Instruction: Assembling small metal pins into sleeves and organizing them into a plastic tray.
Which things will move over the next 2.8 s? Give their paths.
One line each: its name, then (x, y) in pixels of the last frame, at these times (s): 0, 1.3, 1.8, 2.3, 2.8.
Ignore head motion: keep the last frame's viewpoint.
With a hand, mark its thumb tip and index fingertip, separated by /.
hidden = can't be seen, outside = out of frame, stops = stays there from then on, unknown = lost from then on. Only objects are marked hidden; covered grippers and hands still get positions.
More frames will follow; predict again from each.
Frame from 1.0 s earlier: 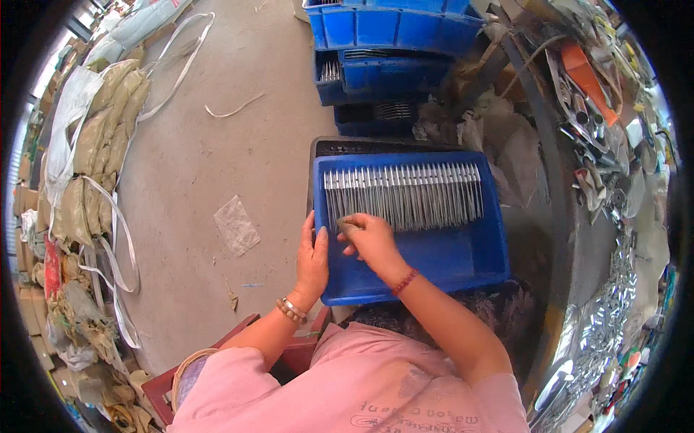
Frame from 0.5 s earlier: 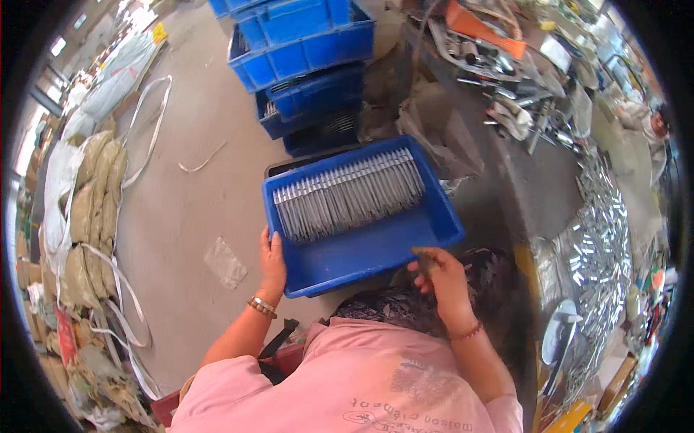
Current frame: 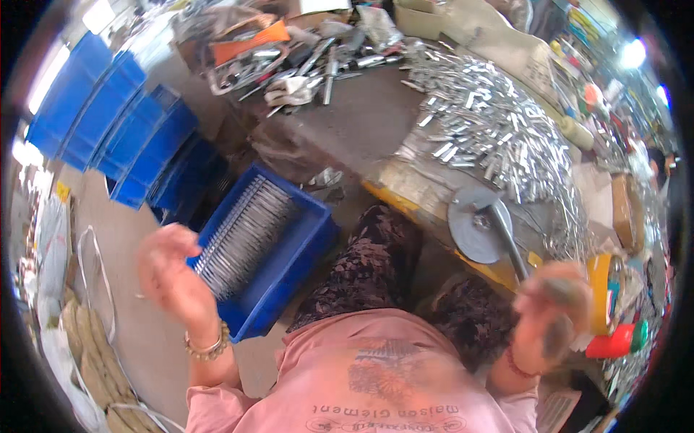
dark-framed eyeglasses: hidden (455, 274) (606, 321) (612, 312) hidden
left hand: (162, 259)/(172, 235) (417, 235)/(425, 212) (419, 163)/(426, 143) (401, 164)/(409, 151) unknown
right hand: (559, 323)/(531, 285) (493, 296)/(497, 279) (607, 325)/(608, 317) (607, 333)/(615, 333) unknown

